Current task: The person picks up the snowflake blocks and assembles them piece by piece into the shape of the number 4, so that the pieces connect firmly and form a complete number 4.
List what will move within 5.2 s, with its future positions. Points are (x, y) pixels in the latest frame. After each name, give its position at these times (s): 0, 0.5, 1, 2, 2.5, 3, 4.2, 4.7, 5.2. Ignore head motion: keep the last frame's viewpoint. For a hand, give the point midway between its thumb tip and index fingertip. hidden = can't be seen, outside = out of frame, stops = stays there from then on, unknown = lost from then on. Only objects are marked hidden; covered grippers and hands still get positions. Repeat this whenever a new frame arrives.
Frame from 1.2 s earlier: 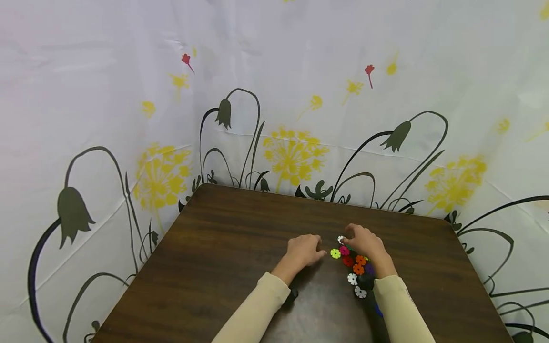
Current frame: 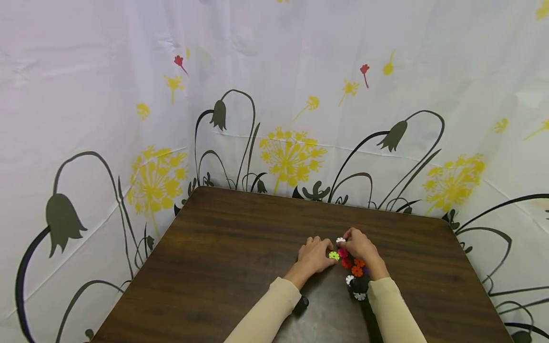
yellow snowflake block: (334, 256) (332, 256) (328, 244) (312, 230) (310, 229) (315, 227) (281, 212) (286, 217) (286, 218)
white snowflake block: (341, 241) (341, 242) (341, 235) (323, 228) (319, 228) (324, 228) (289, 212) (295, 219) (294, 221)
left hand: (322, 254) (319, 253) (315, 244) (300, 227) (300, 227) (305, 227) (273, 213) (277, 217) (276, 218)
right hand: (329, 240) (330, 240) (332, 234) (316, 227) (312, 229) (316, 230) (333, 250) stops

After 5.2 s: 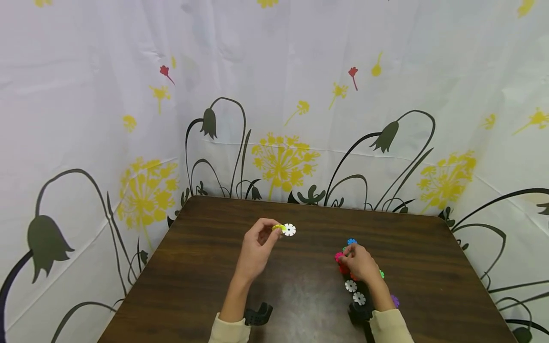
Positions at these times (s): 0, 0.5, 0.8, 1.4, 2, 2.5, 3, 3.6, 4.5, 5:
yellow snowflake block: (280, 227) (285, 228) (290, 231) (296, 231) (297, 229) (301, 227) (292, 233) (272, 231) (270, 231) (273, 235)
white snowflake block: (289, 230) (294, 229) (300, 231) (306, 232) (308, 231) (311, 227) (302, 229) (280, 228) stops
pink snowflake block: (339, 257) (337, 240) (329, 234) (320, 230) (320, 228) (322, 224) (312, 227) (292, 223) (290, 225) (294, 230)
red snowflake block: (344, 270) (344, 270) (344, 270) (344, 270) (344, 270) (344, 270) (344, 270) (344, 270) (342, 267) (338, 254)
left hand: (271, 226) (276, 228) (282, 230) (286, 231) (288, 229) (291, 228) (299, 224) (284, 223) (281, 226) (284, 231)
right hand: (330, 256) (323, 241) (321, 232) (314, 227) (313, 227) (315, 224) (306, 226) (336, 236) (331, 266) (331, 250)

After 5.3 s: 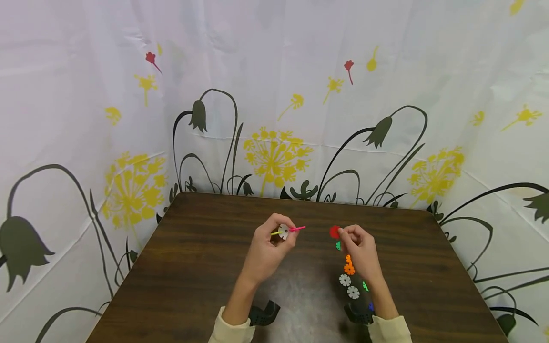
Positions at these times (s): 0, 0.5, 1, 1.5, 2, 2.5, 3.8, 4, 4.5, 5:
pink snowflake block: (298, 229) (303, 233) (302, 237) (304, 241) (304, 234) (293, 228) (291, 225) (291, 226) stops
red snowflake block: (335, 232) (324, 229) (316, 237) (315, 239) (314, 234) (304, 225) (301, 223) (303, 224) stops
green snowflake block: (339, 246) (339, 246) (339, 246) (339, 246) (339, 246) (339, 246) (334, 232) (334, 227) (327, 222) (318, 226)
left hand: (285, 230) (291, 234) (291, 238) (292, 241) (294, 235) (285, 230) (281, 227) (283, 230) stops
right hand: (328, 232) (319, 231) (311, 237) (307, 241) (314, 233) (329, 239) (326, 232) (327, 226) (323, 223) (315, 228)

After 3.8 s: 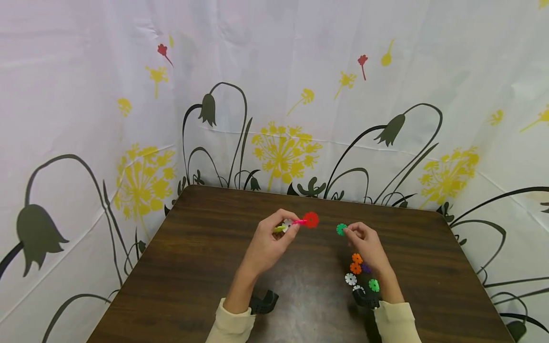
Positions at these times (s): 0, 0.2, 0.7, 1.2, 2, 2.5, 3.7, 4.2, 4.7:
white snowflake block: (287, 225) (286, 225) (287, 226) (288, 229) (288, 232) (285, 233) stops
pink snowflake block: (298, 222) (299, 222) (301, 224) (302, 225) (305, 229) (301, 229) (290, 224) stops
red snowflake block: (311, 220) (312, 221) (313, 223) (314, 225) (315, 229) (312, 229) (298, 220) stops
green snowflake block: (341, 230) (342, 225) (337, 220) (328, 224) (326, 227) (323, 225) (307, 211) (307, 214) (308, 216)
right hand: (333, 230) (334, 223) (331, 220) (324, 225) (321, 228) (314, 229) (336, 222) (341, 232) (343, 235)

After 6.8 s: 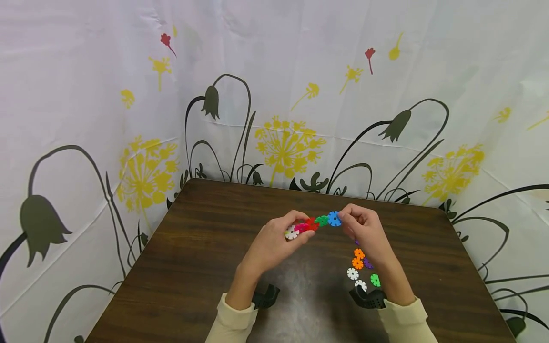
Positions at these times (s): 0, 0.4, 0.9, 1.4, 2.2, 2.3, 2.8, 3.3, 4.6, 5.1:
yellow snowflake block: (287, 234) hidden hidden hidden (297, 235) (296, 236) (294, 234) (294, 236) (297, 240) (303, 245)
white snowflake block: (292, 232) (291, 234) (295, 234) (297, 234) (297, 228) (297, 228) (295, 224) (295, 226) (300, 230) (308, 237)
pink snowflake block: (301, 228) (299, 230) (304, 229) (303, 227) (296, 215) (295, 214) (294, 212) (295, 214) (300, 218) (308, 226)
red snowflake block: (311, 225) (310, 227) (314, 226) (314, 224) (299, 207) (297, 205) (293, 203) (295, 205) (300, 208) (313, 219)
green snowflake block: (323, 221) (320, 224) (325, 221) (324, 219) (300, 198) (298, 194) (293, 192) (294, 193) (300, 197) (314, 209)
light blue snowflake block: (335, 218) (332, 221) (335, 218) (334, 216) (303, 186) (300, 182) (294, 180) (296, 181) (303, 185) (320, 199)
white snowflake block: (353, 273) (353, 273) (353, 273) (353, 273) (353, 273) (353, 273) (353, 273) (353, 273) (374, 281) (366, 265)
left hand: (300, 227) (303, 230) (305, 229) (301, 233) (295, 219) (293, 217) (290, 216) (291, 218) (295, 222) (304, 232)
right hand: (328, 218) (324, 220) (327, 217) (335, 216) (337, 247) (336, 256) (337, 274) (342, 270) (357, 284) (351, 264)

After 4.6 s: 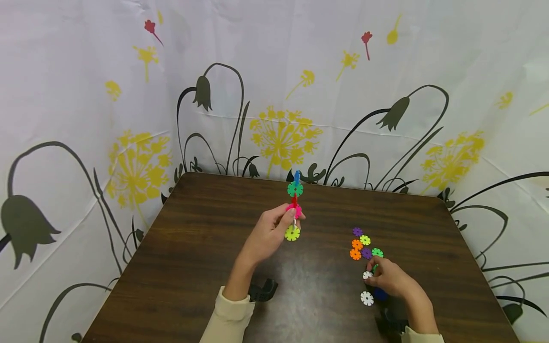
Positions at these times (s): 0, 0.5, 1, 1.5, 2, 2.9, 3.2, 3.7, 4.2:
yellow snowflake block: (293, 233) (299, 238) (291, 233) (283, 227) (280, 228) (271, 226) (270, 227) hidden hidden
white snowflake block: (295, 223) (304, 230) hidden hidden hidden (276, 225) hidden hidden hidden
pink snowflake block: (295, 211) (304, 219) (308, 227) (307, 224) (304, 224) (290, 221) (288, 224) (300, 240) (294, 244)
red snowflake block: (295, 201) (308, 212) (316, 225) (314, 222) (311, 220) (297, 217) (295, 218) (305, 231) (300, 237)
green snowflake block: (295, 190) (309, 202) (326, 219) (325, 218) (321, 215) (308, 211) (306, 214) (314, 221) (310, 227)
light blue snowflake block: (297, 177) (314, 191) (338, 215) (337, 215) (334, 213) (320, 208) (318, 210) (323, 213) (317, 219)
white snowflake block: (368, 275) (359, 261) (348, 225) (346, 221) (338, 218) (310, 204) (310, 205) (295, 211) (273, 209)
left hand: (290, 215) (299, 225) (298, 231) (296, 228) (292, 223) (280, 221) (279, 219) (300, 224) (298, 227)
right hand: (354, 275) (348, 255) (345, 219) (346, 210) (338, 209) (321, 200) (320, 200) (322, 201) (313, 206)

